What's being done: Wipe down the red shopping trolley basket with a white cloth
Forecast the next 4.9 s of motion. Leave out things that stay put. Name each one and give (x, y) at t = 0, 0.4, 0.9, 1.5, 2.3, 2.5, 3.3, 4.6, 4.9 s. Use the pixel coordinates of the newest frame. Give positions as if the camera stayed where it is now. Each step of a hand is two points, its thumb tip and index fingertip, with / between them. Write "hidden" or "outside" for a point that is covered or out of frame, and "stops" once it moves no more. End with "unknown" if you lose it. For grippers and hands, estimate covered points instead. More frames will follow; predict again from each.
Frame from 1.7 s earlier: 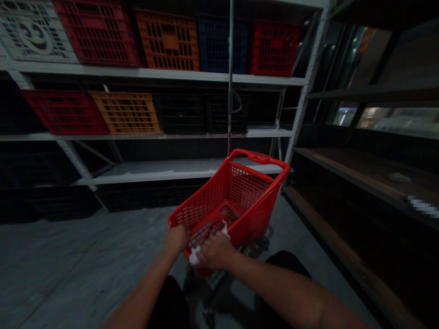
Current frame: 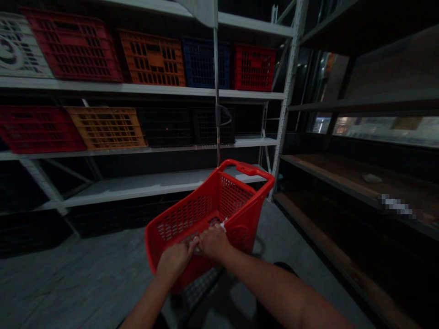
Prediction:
red shopping trolley: (209, 227) (205, 231) (204, 228) (198, 227) (196, 230) (189, 233) (187, 237) (183, 234) (181, 237)
white cloth: (209, 238) (250, 202) (244, 207) (250, 193) hidden hidden (251, 200) (262, 219) (274, 210)
left hand: (190, 247)/(191, 244) (177, 246)/(171, 257) (205, 224)/(201, 232) (219, 216)/(210, 224) (218, 223)/(210, 230) (215, 225)/(206, 233) (214, 224)/(206, 231) (173, 232)/(176, 238) (185, 223)/(194, 221)
right hand: (197, 240)/(202, 240) (254, 200)/(256, 200) (245, 198)/(248, 202) (255, 191)/(251, 189) unknown

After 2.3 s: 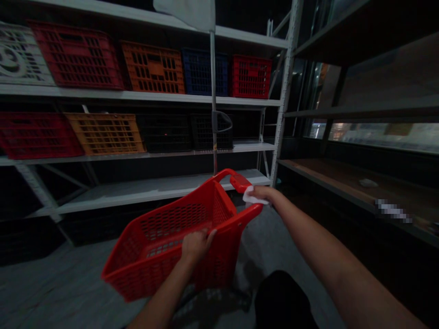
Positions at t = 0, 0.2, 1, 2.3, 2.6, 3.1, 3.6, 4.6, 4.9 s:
red shopping trolley: (192, 238) (185, 241) (182, 244) (178, 242) (176, 245) (171, 240) (176, 239) (173, 231) (182, 229)
white cloth: hidden hidden (247, 206) (258, 225) (270, 216) (227, 199) (224, 209) (220, 213) (218, 213)
left hand: (215, 230)/(207, 237) (211, 232)/(203, 241) (210, 231)/(202, 238) (168, 240)/(171, 246) (181, 230)/(190, 228) (231, 231)/(222, 241) (159, 219)/(142, 205) (204, 237)/(202, 245) (181, 244)/(181, 256)

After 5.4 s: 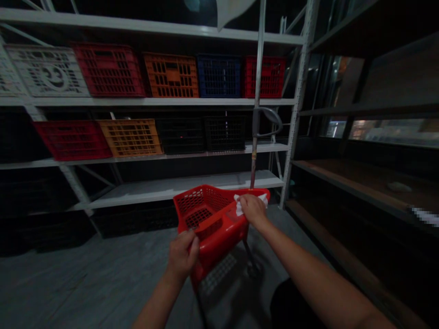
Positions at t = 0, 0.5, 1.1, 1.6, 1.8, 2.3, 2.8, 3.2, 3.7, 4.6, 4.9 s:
red shopping trolley: (214, 227) (222, 227) (218, 227) (214, 224) (213, 228) (215, 229) (214, 226) (214, 223) (215, 224) (209, 224) (204, 225)
white cloth: (247, 203) (238, 221) (255, 207) (245, 216) (251, 220) (248, 227) (236, 219) (248, 221) (231, 230) (251, 217) (236, 213)
left hand: (196, 239)/(195, 250) (203, 242)/(201, 252) (193, 235)/(194, 239) (207, 223)/(194, 232) (200, 222)/(189, 233) (197, 220)/(187, 230) (190, 214)/(182, 223) (183, 215)/(182, 220) (182, 214)/(178, 223) (234, 222)/(224, 232) (233, 226)/(223, 233)
right hand: (243, 196)/(239, 200) (228, 247)/(224, 229) (252, 199)/(256, 206) (232, 207)/(234, 210) (242, 225)/(234, 212) (246, 235)/(244, 218) (233, 226)/(232, 217) (247, 231)/(243, 217) (214, 235)/(229, 226) (270, 204)/(255, 205) (248, 185)/(237, 194)

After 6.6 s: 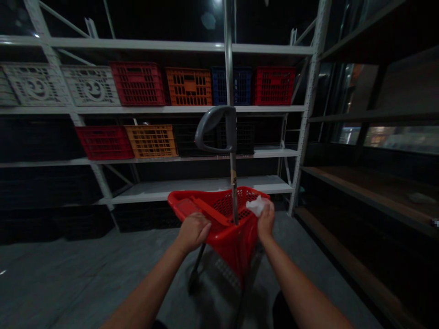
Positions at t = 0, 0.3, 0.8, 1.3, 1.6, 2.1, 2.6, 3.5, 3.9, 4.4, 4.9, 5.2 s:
red shopping trolley: (226, 224) (229, 221) (231, 221) (234, 221) (234, 220) (233, 222) (232, 228) (227, 235) (224, 233) (226, 234) (229, 232) (234, 231)
white cloth: (257, 206) (219, 228) (210, 223) (246, 234) (231, 229) (241, 215) (214, 230) (199, 200) (198, 205) (198, 212) (201, 201) (204, 220)
left hand: (212, 223)/(209, 232) (212, 220)/(212, 227) (208, 217)/(209, 224) (212, 216)/(210, 226) (218, 217)/(215, 225) (205, 219)/(204, 225) (213, 229)/(198, 239) (202, 234)/(188, 243) (202, 233)/(189, 243) (200, 234)/(188, 243) (200, 233)/(189, 242) (202, 229)/(188, 238)
right hand: (269, 202)/(259, 198) (220, 235)/(218, 221) (195, 240)/(208, 232) (239, 246)/(242, 229) (221, 255)/(229, 236) (248, 214)/(243, 217) (218, 238)/(212, 227) (191, 211)/(191, 204) (194, 215)/(192, 207) (194, 215)/(195, 205) (199, 201)/(202, 194) (207, 218)/(201, 218)

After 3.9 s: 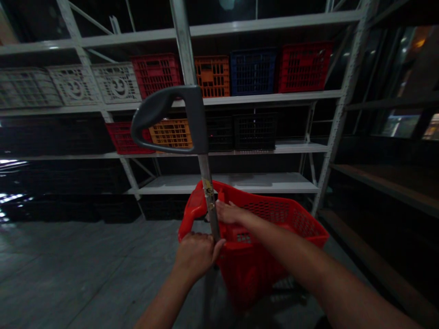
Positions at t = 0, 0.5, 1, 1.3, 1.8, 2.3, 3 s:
red shopping trolley: (248, 242) (250, 244) (254, 242) (259, 240) (259, 233) (257, 224) (254, 218)
white cloth: (217, 206) (217, 212) (219, 201) (225, 223) (282, 237) (277, 224) (310, 218)
left hand: (223, 241)/(209, 249) (221, 241)/(208, 249) (222, 240)/(209, 249) (224, 235)/(208, 243) (222, 226)/(209, 233) (226, 214)/(215, 223) (225, 209)/(214, 216)
right hand: (213, 217)/(211, 207) (213, 216)/(214, 205) (217, 200)/(220, 193) (227, 222)/(220, 221) (290, 241)/(285, 236) (270, 230)/(266, 219) (307, 220)/(301, 217)

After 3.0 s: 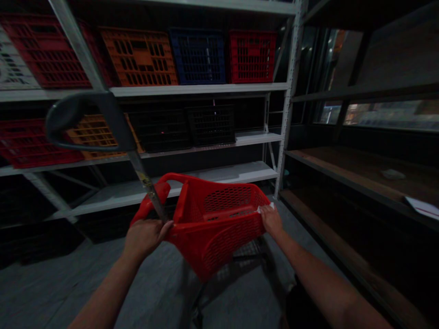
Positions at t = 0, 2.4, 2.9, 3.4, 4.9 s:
white cloth: (265, 208) hidden hidden (222, 313) (204, 313)
right hand: (262, 211)/(258, 208) (210, 188)/(212, 189) (208, 189)/(209, 189) (208, 191)/(209, 191) (224, 283)/(215, 294)

